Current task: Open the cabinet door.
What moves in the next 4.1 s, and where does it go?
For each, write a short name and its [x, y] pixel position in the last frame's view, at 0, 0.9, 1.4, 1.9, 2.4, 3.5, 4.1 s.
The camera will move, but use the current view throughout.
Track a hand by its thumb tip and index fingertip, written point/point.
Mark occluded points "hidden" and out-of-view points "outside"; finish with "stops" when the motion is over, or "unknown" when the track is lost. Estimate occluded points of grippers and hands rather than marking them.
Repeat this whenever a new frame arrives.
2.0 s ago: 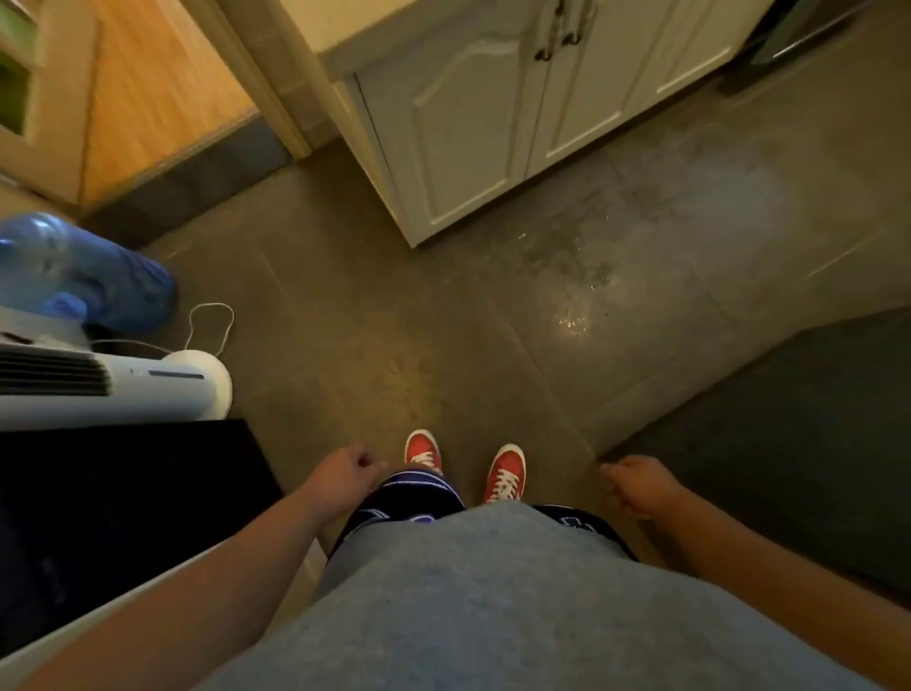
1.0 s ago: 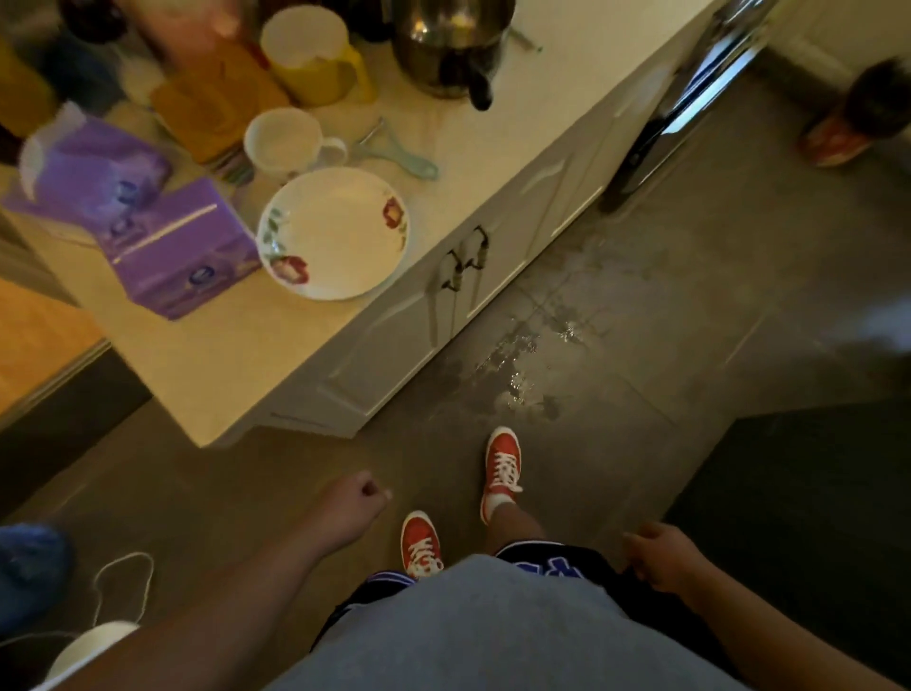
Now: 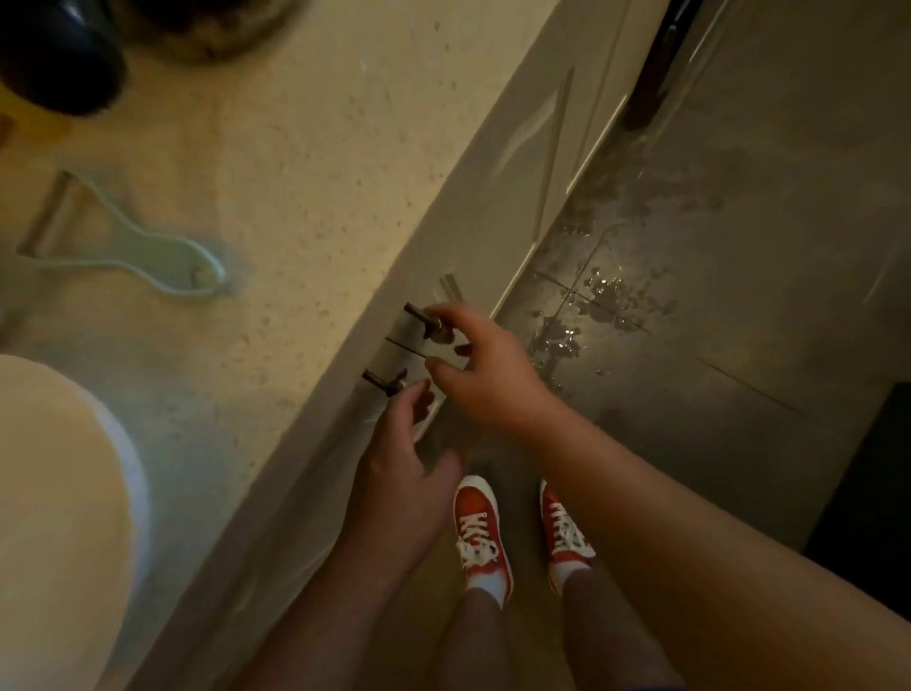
white cabinet door (right-hinged): [491, 221] [553, 212] [610, 211] [632, 168] [653, 132] [678, 139] [678, 139]
left hand: [462, 437]/[429, 374] [531, 456]/[504, 362] [645, 407]/[672, 313] [781, 363]/[903, 292] [879, 306]/outside outside [469, 416]/[465, 406]
right hand: [430, 362]/[422, 308] [494, 376]/[550, 344] [610, 387]/[667, 341] [747, 358]/[788, 317] [821, 313]/[834, 308] [880, 234]/[910, 221] [529, 362]/[514, 339]

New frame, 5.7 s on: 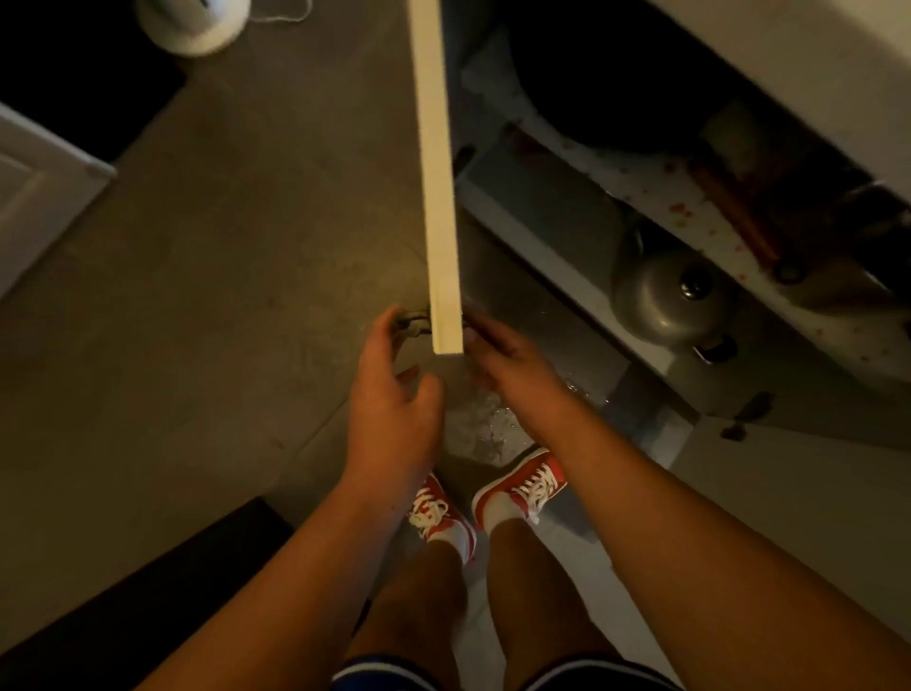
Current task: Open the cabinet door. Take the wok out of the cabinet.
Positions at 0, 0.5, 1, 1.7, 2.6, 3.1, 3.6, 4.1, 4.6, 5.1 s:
white cabinet door (left-hinged): [437, 185] [417, 93] [385, 107] [374, 89] [282, 141] stops
black wok with wooden handle: [619, 78] [619, 78] [619, 78] [619, 78] [619, 78] [586, 99] [576, 99] [575, 108] [592, 149] [530, 248]
right hand: [460, 330]/[455, 305] [347, 324]/[359, 290] [280, 248]/[309, 227] [215, 183]/[248, 190] [577, 262]/[584, 238] [710, 248]/[755, 197] [641, 245]/[637, 238] [615, 254]/[628, 255] [574, 363]/[582, 364] [518, 626]/[531, 648]

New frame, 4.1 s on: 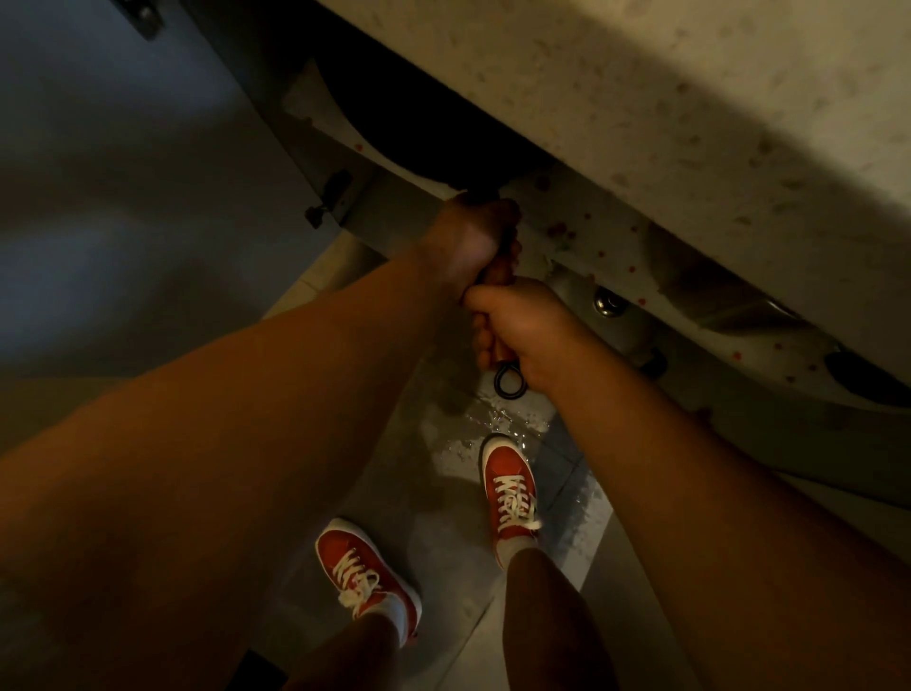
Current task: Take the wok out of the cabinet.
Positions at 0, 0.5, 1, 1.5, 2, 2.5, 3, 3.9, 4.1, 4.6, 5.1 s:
black wok with wooden handle: [420, 121] [429, 174] [301, 342] [1, 501] hidden hidden hidden hidden hidden hidden hidden
left hand: [513, 215]/[512, 229] [464, 358]/[463, 382] outside unknown
right hand: [460, 305]/[469, 309] [406, 467]/[406, 477] outside unknown

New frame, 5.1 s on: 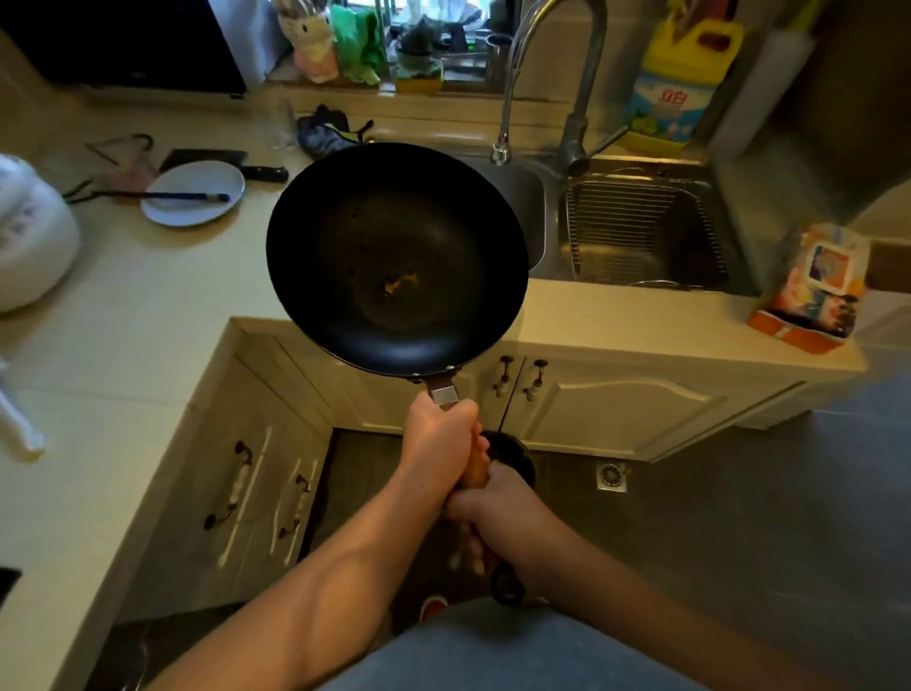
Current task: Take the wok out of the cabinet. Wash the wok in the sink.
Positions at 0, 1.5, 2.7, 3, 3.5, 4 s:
black wok with wooden handle: [397, 261] [447, 177] [455, 192] stops
left hand: [473, 412]/[462, 397] [468, 237]/[470, 235] [466, 240]/[466, 240] [466, 238]/[467, 240] [468, 234]/[468, 240] [479, 232]/[483, 241]
right hand: [440, 515]/[444, 513] [431, 238]/[435, 228] [603, 128]/[602, 140] [615, 137]/[611, 138] [609, 145]/[606, 145] [471, 217]/[469, 243]

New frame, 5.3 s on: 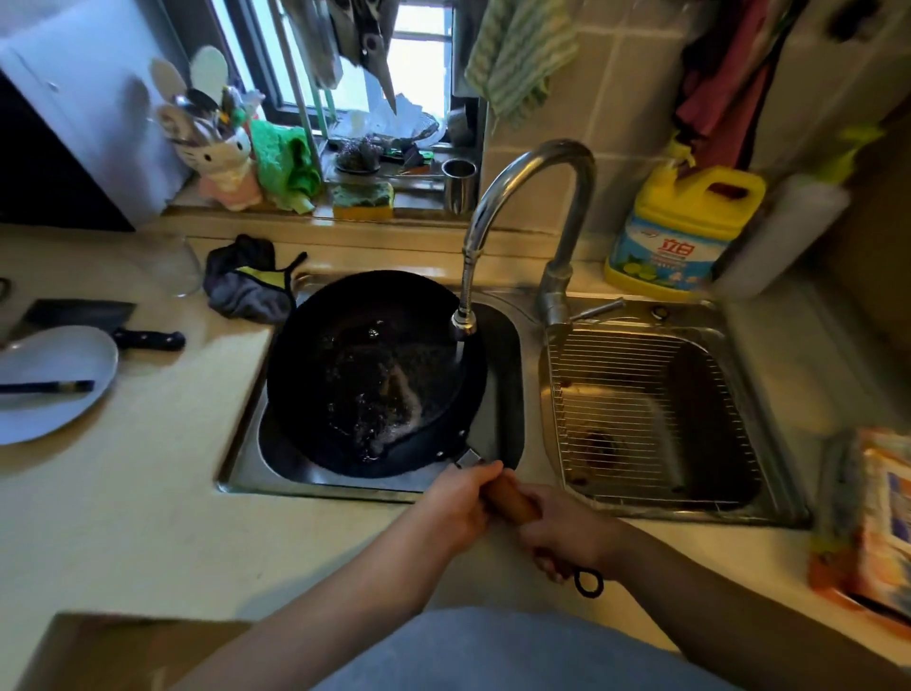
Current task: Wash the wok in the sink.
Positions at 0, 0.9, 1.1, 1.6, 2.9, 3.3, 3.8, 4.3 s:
black wok with wooden handle: [377, 373] [419, 373] [427, 388] [444, 392] [381, 394] [378, 375] [396, 383] [423, 382]
left hand: [501, 472]/[504, 471] [507, 444]/[505, 449] [514, 449]/[519, 456] [530, 464]/[533, 472] [467, 466]/[470, 475] [450, 431]/[453, 447] [454, 418]/[464, 430] [494, 393]/[492, 413]
right hand: [517, 541]/[490, 509] [517, 514]/[498, 501] [520, 512]/[506, 502] [533, 530]/[520, 518] [471, 521]/[464, 511] [469, 501]/[459, 494] [470, 473]/[465, 470] [500, 426]/[492, 434]

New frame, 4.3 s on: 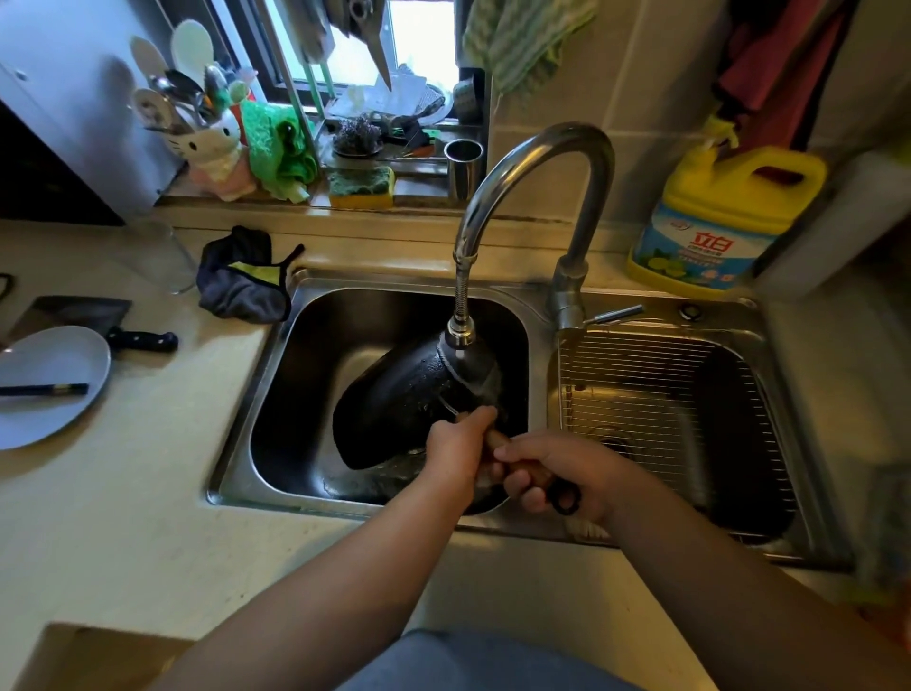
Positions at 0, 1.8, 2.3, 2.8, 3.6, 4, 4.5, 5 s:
black wok with wooden handle: [413, 399] [465, 353] [434, 365] [403, 388] [385, 387] [385, 383] [366, 382] [342, 390]
right hand: [493, 454]/[484, 462] [465, 381]/[430, 396] [426, 406]/[407, 433] [407, 462]/[402, 488] [603, 303]/[591, 308] [603, 279]/[595, 299] [372, 468]/[356, 517] [352, 514]/[354, 499]

